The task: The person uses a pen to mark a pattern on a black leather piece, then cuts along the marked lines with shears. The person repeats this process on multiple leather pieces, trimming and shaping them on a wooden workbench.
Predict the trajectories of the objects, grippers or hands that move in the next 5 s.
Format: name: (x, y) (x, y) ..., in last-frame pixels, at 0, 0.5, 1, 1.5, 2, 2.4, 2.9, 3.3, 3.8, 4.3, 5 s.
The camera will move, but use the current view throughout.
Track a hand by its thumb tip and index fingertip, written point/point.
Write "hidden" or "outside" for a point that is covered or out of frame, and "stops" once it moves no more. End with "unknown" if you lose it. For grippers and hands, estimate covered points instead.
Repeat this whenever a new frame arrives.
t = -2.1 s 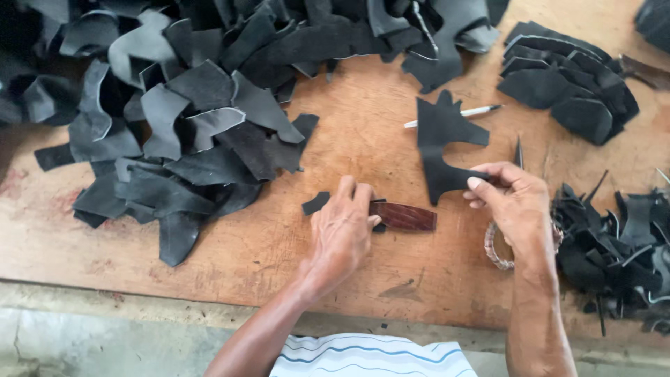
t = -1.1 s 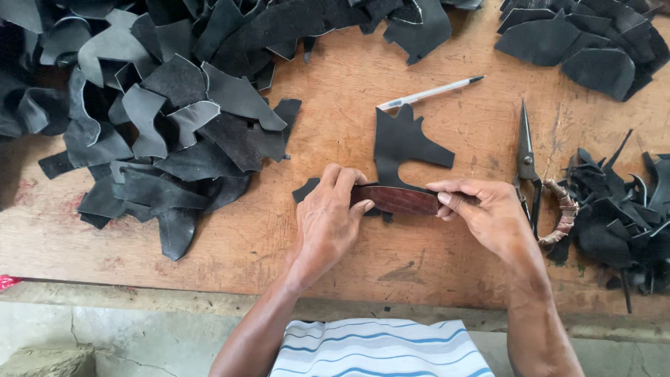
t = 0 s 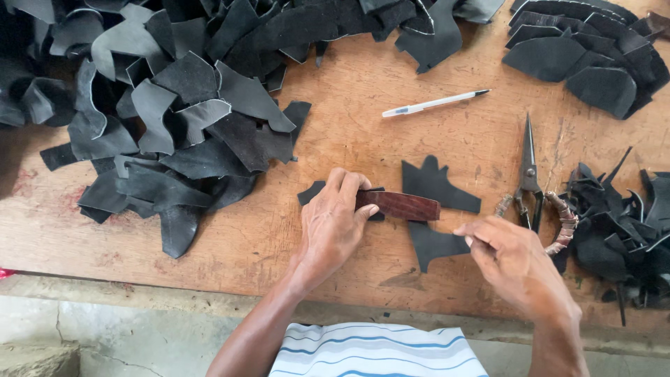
notched black leather piece: (421, 195) (401, 227) (401, 229) (399, 232) (396, 232) (397, 233) (396, 234) (399, 246) (399, 244) (400, 240) (397, 233)
reddish-brown leather template: (384, 201) (382, 202) (380, 203) (381, 205) (380, 206) (381, 206) (379, 208) (379, 216) (381, 213) (383, 212) (376, 205)
left hand: (376, 208)/(365, 185) (375, 207)/(364, 184) (371, 221)/(365, 189) (370, 222)/(364, 194) (371, 222)/(363, 194) (370, 222)/(362, 194) (369, 225)/(362, 198) (384, 255)/(372, 212) (380, 248)/(382, 215) (350, 241)/(371, 213) (380, 267)/(363, 222)
right hand: (469, 242)/(462, 233) (461, 246)/(461, 222) (445, 227)/(451, 203) (443, 238)/(455, 214) (441, 237)/(452, 215) (439, 238)/(450, 215) (440, 238)/(452, 215) (445, 236)/(454, 212) (445, 235)/(454, 211) (437, 243)/(438, 205) (422, 229)/(426, 198)

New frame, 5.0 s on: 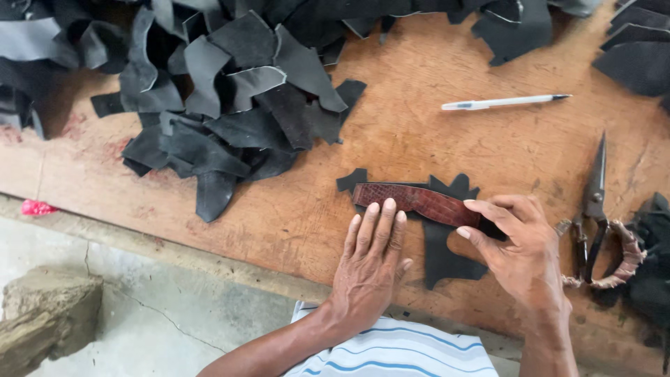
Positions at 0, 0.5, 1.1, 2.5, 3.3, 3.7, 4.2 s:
right hand: (460, 232)/(472, 201) (468, 233)/(479, 201) (467, 235)/(479, 202) (480, 245)/(496, 217) (478, 244)/(495, 219) (475, 240)/(493, 214) (480, 244)/(497, 221)

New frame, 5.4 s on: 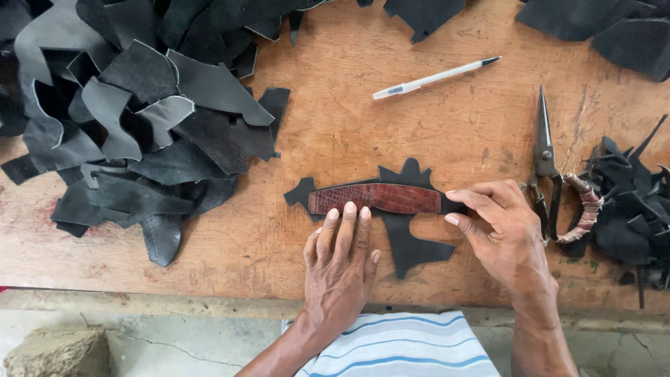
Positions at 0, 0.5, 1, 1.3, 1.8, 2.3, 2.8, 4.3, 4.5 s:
left hand: (374, 254)/(364, 213) (377, 249)/(375, 212) (377, 251)/(375, 211) (375, 249)/(375, 205) (348, 251)/(385, 205) (343, 253)/(360, 207) (359, 262)/(371, 214) (364, 240)/(388, 197) (354, 237)/(386, 196)
right hand: (447, 220)/(451, 191) (443, 219)/(447, 192) (441, 218)/(448, 184) (438, 218)/(447, 183) (415, 216)/(408, 192) (405, 216)/(392, 184) (414, 216)/(389, 186) (413, 212)/(392, 182) (450, 133)/(425, 105)

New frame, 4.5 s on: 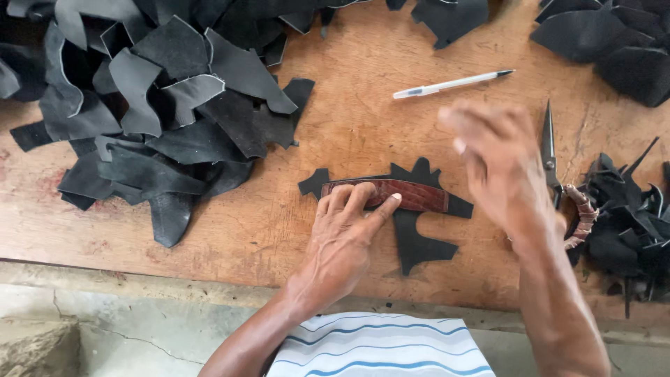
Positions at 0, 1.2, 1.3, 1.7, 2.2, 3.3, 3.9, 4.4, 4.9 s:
white ballpoint pen: (453, 84) (386, 152) (363, 160) (344, 170) (350, 169) (444, 155) (406, 160) (370, 158) (426, 158)
left hand: (360, 234)/(394, 196) (422, 250)/(405, 201) (423, 250)/(404, 203) (430, 252)/(418, 207) (432, 252)/(415, 205) (421, 244)/(407, 192) (419, 246)/(405, 193) (419, 246)/(409, 200) (420, 247)/(409, 192)
right hand: (461, 141)/(440, 112) (353, 184)/(351, 176) (338, 193)/(337, 180) (329, 197)/(332, 186) (338, 190)/(334, 184) (408, 177)/(405, 165) (378, 177)/(374, 166) (346, 183)/(339, 171) (393, 178)/(386, 165)

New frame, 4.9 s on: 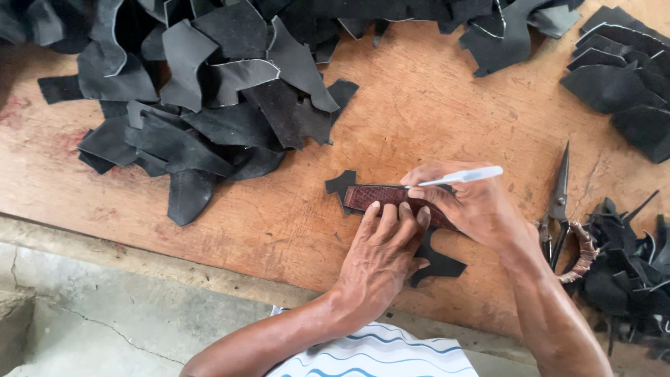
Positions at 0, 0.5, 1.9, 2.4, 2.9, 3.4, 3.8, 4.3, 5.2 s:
white ballpoint pen: (452, 178) (506, 207) (515, 227) (510, 229) (505, 230) (516, 250) (510, 254) (508, 259) (518, 272)
left hand: (425, 264)/(423, 209) (421, 264)/(429, 210) (417, 262)/(425, 209) (413, 252)/(424, 207) (384, 234)/(419, 205) (391, 216)/(417, 205) (403, 216)/(422, 207) (421, 213)/(417, 211) (419, 215)/(407, 216)
right hand: (412, 193)/(407, 180) (458, 213)/(459, 202) (469, 223)/(471, 214) (464, 234)/(466, 223) (463, 236)/(464, 221) (465, 242)/(469, 234) (464, 243)/(467, 235) (462, 247)/(465, 239) (467, 248)/(469, 240)

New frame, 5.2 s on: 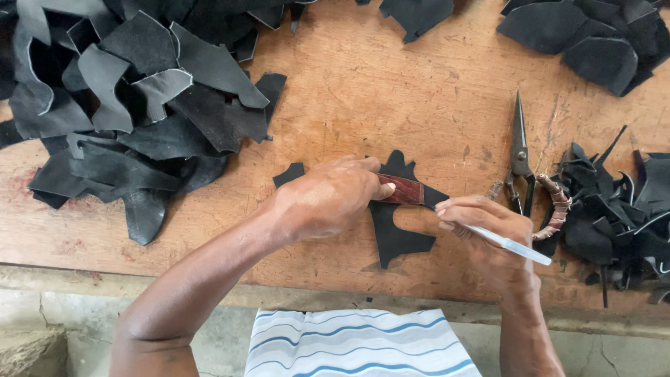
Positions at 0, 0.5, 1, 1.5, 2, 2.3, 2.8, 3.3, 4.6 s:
white ballpoint pen: (492, 237) (487, 233) (470, 233) (442, 228) (428, 231) (428, 230) (459, 228) (427, 217) (372, 215)
left hand: (383, 196)/(376, 199) (384, 193)/(380, 196) (386, 193)/(374, 199) (365, 194)/(383, 195) (370, 193)/(377, 199) (370, 192)/(382, 197) (381, 187)/(387, 184) (362, 179)/(390, 195) (368, 173)/(408, 188)
right hand: (440, 221)/(439, 213) (436, 221)/(437, 213) (423, 222)/(422, 212) (402, 217)/(400, 209) (383, 215)/(382, 203) (385, 214)/(386, 205) (413, 215)/(412, 204) (384, 208)/(385, 197) (338, 209)/(334, 200)

